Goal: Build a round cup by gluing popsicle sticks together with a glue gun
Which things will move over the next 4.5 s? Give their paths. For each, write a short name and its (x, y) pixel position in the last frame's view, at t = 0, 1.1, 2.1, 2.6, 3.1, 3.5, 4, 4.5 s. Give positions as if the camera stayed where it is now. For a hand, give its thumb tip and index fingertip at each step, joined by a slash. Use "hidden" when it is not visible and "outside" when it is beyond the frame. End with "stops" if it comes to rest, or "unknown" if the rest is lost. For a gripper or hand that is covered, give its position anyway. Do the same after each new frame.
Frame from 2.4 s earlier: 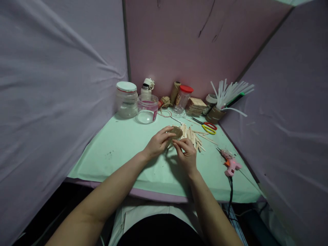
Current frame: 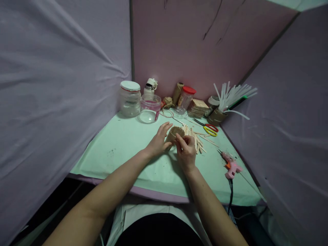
left hand: (171, 143)/(173, 125) (173, 150)/(174, 135) (173, 150)/(174, 135) (171, 150)/(173, 135) (172, 150)/(173, 137) (173, 151)/(174, 137) (174, 149)/(173, 135) (174, 146)/(174, 135)
right hand: (177, 141)/(175, 133) (178, 140)/(175, 134) (180, 142)/(183, 132) (176, 147)/(178, 135) (174, 149)/(177, 137) (174, 149)/(177, 136) (175, 148)/(180, 133) (177, 147)/(180, 134)

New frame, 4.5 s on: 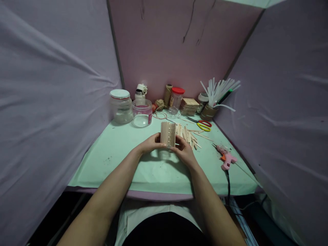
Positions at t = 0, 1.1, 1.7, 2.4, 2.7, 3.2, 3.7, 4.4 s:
left hand: (167, 146)/(167, 136) (171, 147)/(170, 134) (171, 147)/(170, 134) (170, 151)/(169, 135) (169, 148)/(169, 135) (169, 149)/(167, 132) (166, 150)/(167, 135) (167, 151)/(164, 128)
right hand: (170, 147)/(172, 134) (175, 139)/(171, 138) (175, 138)/(171, 139) (176, 140)/(173, 137) (189, 136)/(187, 134) (191, 135)/(188, 134) (198, 139)/(197, 140) (198, 146)/(199, 152)

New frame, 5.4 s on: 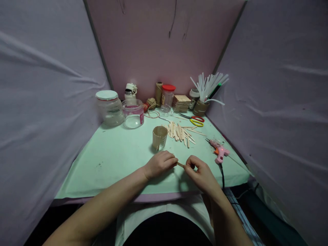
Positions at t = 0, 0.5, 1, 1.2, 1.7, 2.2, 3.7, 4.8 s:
pink hot glue gun: (220, 151) (221, 150) (220, 144) (225, 144) (200, 162) (195, 163) (194, 166) (195, 172)
wooden popsicle stick: (180, 165) (179, 165) (174, 160) (172, 155) (167, 154) (168, 155) (166, 150) (165, 149)
left hand: (177, 164)/(177, 161) (175, 163)/(178, 161) (176, 162)/(177, 161) (174, 160)/(173, 158) (170, 158)/(170, 156) (171, 159)/(171, 156) (169, 154)/(168, 152) (168, 152)/(167, 150)
right hand: (185, 165)/(189, 171) (216, 150)/(221, 157) (217, 151)/(220, 152) (214, 151)/(213, 151) (194, 169)/(188, 168) (189, 169)/(185, 171) (189, 173)/(186, 177) (192, 180)/(187, 175)

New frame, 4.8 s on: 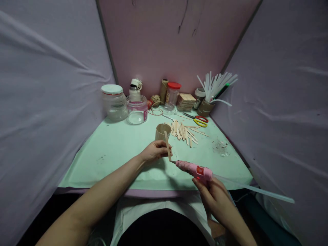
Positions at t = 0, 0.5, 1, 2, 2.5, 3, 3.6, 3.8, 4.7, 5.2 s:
pink hot glue gun: (197, 172) (226, 150) (220, 148) (221, 153) stops
left hand: (171, 150)/(170, 148) (172, 152)/(170, 149) (176, 155)/(174, 153) (154, 136)/(158, 126) (157, 138)/(164, 131) (157, 138)/(164, 132) (160, 140)/(164, 132) stops
right hand: (194, 179)/(188, 174) (220, 148)/(221, 151) (214, 147)/(212, 148) (174, 137)/(175, 142) (166, 138)/(169, 140) (164, 137)/(168, 139) (164, 136)/(168, 138) (165, 137)/(169, 139) (167, 137)/(165, 134) (167, 136)/(165, 133)

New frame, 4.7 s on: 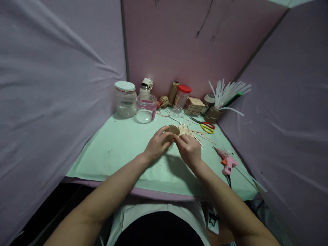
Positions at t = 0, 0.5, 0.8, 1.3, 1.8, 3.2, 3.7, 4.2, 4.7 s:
right hand: (175, 139)/(173, 136) (176, 138)/(173, 135) (176, 138)/(173, 134) (174, 138)/(172, 135) (171, 147)/(174, 132) (169, 145)/(175, 129) (172, 142)/(173, 132) (170, 145)/(173, 132) (169, 146)/(173, 134)

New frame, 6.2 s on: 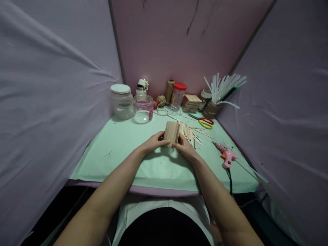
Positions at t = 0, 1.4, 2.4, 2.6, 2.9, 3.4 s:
left hand: (170, 142)/(170, 133) (171, 144)/(171, 134) (171, 147)/(170, 129) (171, 147)/(171, 131) (171, 151)/(169, 130) (168, 150)/(169, 135)

